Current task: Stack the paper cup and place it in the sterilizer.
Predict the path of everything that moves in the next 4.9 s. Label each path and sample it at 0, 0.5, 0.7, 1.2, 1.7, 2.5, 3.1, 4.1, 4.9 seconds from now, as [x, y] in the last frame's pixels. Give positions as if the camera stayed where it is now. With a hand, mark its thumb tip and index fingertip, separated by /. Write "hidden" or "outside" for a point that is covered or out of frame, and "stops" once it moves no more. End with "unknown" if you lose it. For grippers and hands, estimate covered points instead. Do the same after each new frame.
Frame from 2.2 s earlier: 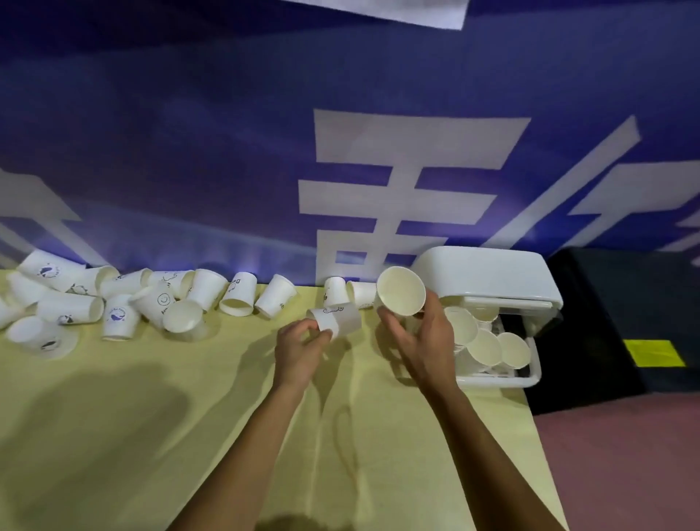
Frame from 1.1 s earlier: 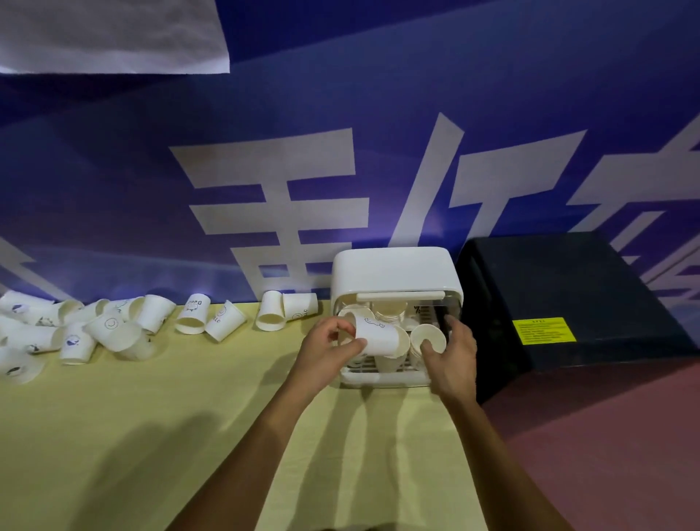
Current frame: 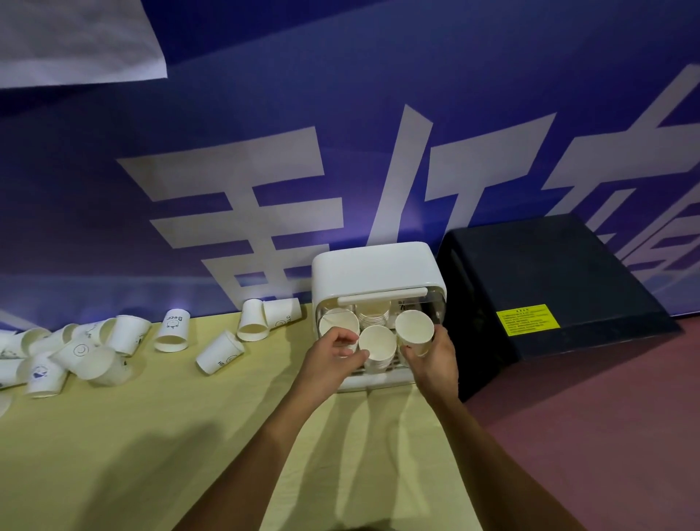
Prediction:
white paper cup with smiley print: [220, 353] [220, 353] [220, 353] [220, 353] [232, 352] [228, 342] [328, 304] [388, 332] [417, 321]
white paper cup with black lettering: [282, 312] [282, 312] [282, 312] [282, 312] [274, 314] [255, 305] [383, 299] [417, 335] hidden
left hand: [367, 350]/[358, 340] [364, 344]/[356, 335] [348, 346]/[340, 337] [240, 356]/[229, 351] [230, 363]/[214, 337] [230, 352]/[211, 337] [337, 316]/[307, 287] [401, 356]/[382, 321] [395, 357]/[382, 326]
right hand: [401, 347]/[423, 331] [409, 338]/[420, 320] [373, 340]/[366, 331] [254, 353]/[255, 325] [278, 332]/[266, 299] [238, 315]/[257, 292] [369, 308]/[414, 273] [410, 349]/[432, 319] [406, 335]/[429, 309]

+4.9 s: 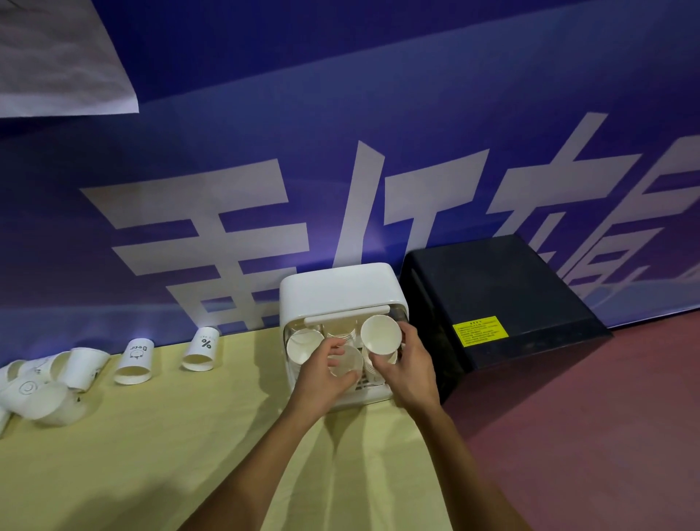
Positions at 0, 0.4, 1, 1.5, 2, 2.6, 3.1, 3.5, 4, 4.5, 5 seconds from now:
white paper cup with smiley print: [381, 337] [384, 341] [377, 354] [385, 353] stops
white paper cup with blue logo: outside outside outside outside outside outside outside outside outside [90, 428] [257, 367]
white paper cup with blue logo: outside outside outside outside outside outside outside outside [2, 439] [172, 406] [306, 362]
left hand: [361, 373]/[347, 343] [356, 375]/[344, 350] [352, 373]/[340, 348] [298, 392]/[286, 373] [69, 481]/[65, 465] outside outside outside outside [89, 434]/[71, 441] [270, 390]/[258, 357]
right hand: [370, 350]/[391, 325] [371, 353]/[398, 325] [368, 371]/[393, 339] [310, 375]/[304, 356] [77, 479]/[89, 434] outside outside outside outside/[10, 453] [140, 438]/[173, 403] [283, 376]/[305, 350]

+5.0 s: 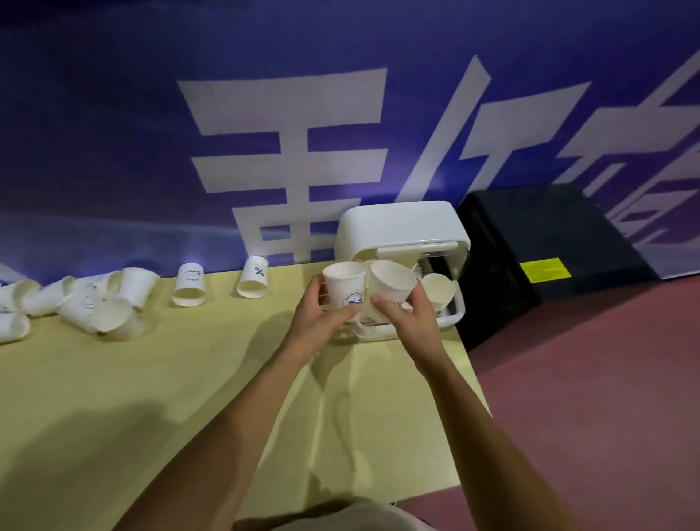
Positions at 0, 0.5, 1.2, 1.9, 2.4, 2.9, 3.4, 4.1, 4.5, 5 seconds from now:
white paper cup with blue logo: [346, 288] [378, 286] [402, 286] [415, 279] [409, 287] [399, 295] stops
white paper cup with blue logo: [389, 287] [413, 284] hidden hidden hidden hidden hidden hidden hidden hidden
left hand: [359, 310]/[341, 280] [395, 305]/[369, 277] [412, 310]/[391, 277] [384, 309]/[367, 281] [376, 308]/[364, 284] [240, 343]/[239, 335] [62, 413]/[51, 404] outside outside outside
right hand: [374, 297]/[390, 275] [402, 298]/[428, 270] [402, 282]/[415, 261] [407, 290]/[428, 264] [405, 284]/[410, 269] [267, 323]/[278, 303] [88, 376]/[104, 341] outside outside outside

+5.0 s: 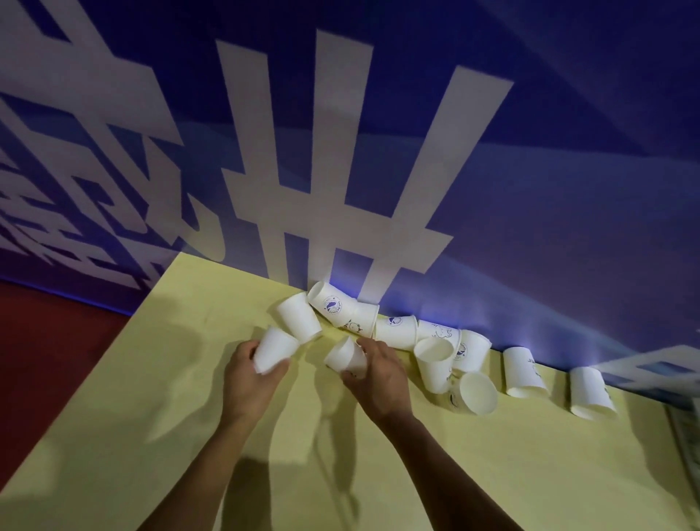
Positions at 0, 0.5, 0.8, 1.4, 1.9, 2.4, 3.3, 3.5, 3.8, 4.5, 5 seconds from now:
white paper cup with small print: [275, 349] [454, 378] [617, 457] outside outside outside outside outside outside outside outside
white paper cup with blue logo: [347, 357] [505, 396] [685, 484] outside outside outside hidden hidden hidden hidden hidden
left hand: [288, 364]/[265, 349] [474, 398]/[445, 369] [662, 497]/[616, 436] outside outside outside outside outside outside outside/[638, 528] outside
right hand: [343, 374]/[356, 350] [529, 423]/[547, 400] outside outside outside outside outside outside outside outside/[684, 505] outside/[473, 515]

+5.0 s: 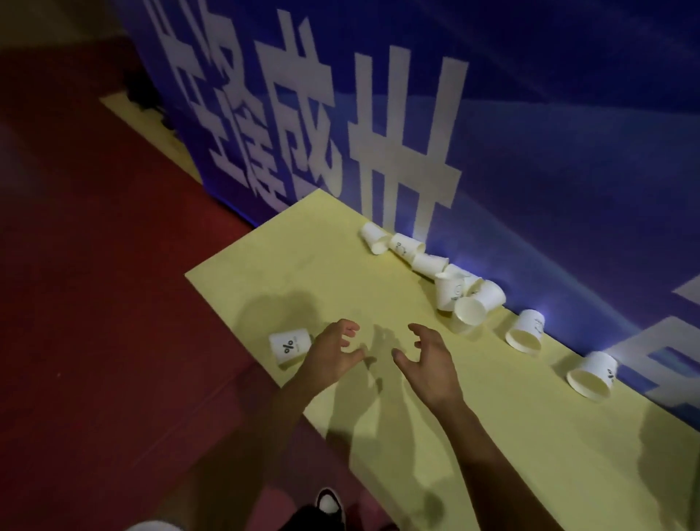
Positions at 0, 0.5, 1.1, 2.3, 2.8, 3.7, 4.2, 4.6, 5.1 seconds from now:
white paper cup with percent sign: [290, 346] [294, 331] [317, 283] [366, 273] [475, 385] outside outside outside outside
white paper cup with blue logo: [375, 238] [375, 238] [375, 238] [398, 279] [514, 402] outside outside outside hidden
left hand: [364, 352]/[358, 332] [299, 349]/[290, 320] [320, 287]/[311, 270] [369, 279]/[359, 262] [496, 398]/[473, 372] outside outside outside outside
right hand: [394, 351]/[410, 326] [344, 327]/[356, 308] [354, 264]/[371, 248] [391, 277]/[411, 268] [510, 410]/[528, 390] outside outside outside outside

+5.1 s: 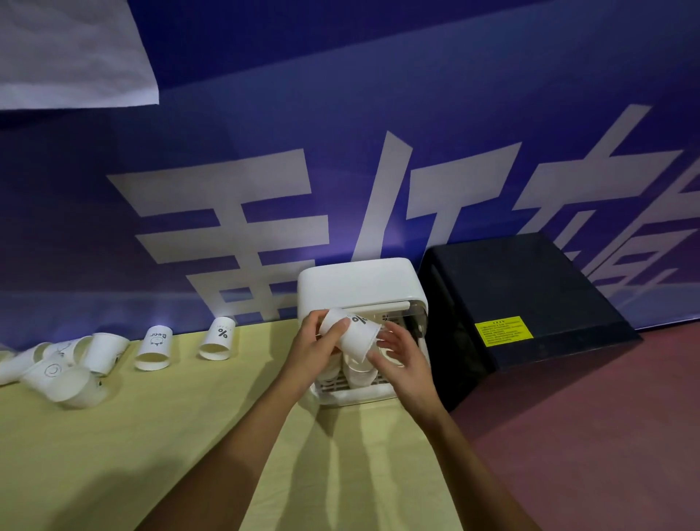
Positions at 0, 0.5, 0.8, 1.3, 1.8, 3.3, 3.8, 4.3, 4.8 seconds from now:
white paper cup with percent sign: [351, 333] [368, 332] [413, 338] [398, 348] hidden [408, 346] [408, 346] hidden hidden
white paper cup with bear drawing: [154, 347] [154, 347] [154, 347] [154, 347] [154, 347] [151, 350] [169, 326] [266, 306] [300, 313]
white paper cup with percent sign: [218, 338] [218, 338] [218, 338] [218, 338] [218, 338] [217, 334] [222, 320] [357, 324] [363, 347]
left hand: [347, 320]/[338, 310] [359, 323]/[358, 319] [347, 330]/[347, 327] [326, 334]/[331, 334] [309, 344]/[312, 343] [165, 353]/[142, 366] [172, 337]/[144, 321] [267, 317]/[242, 283] [304, 323]/[277, 294]
right hand: [369, 354]/[382, 324] [375, 334]/[394, 315] [410, 345]/[435, 315] [389, 359]/[411, 329] [365, 349]/[361, 335] [194, 341]/[224, 338] [207, 330]/[241, 294] [349, 325]/[385, 301] [345, 357]/[374, 324]

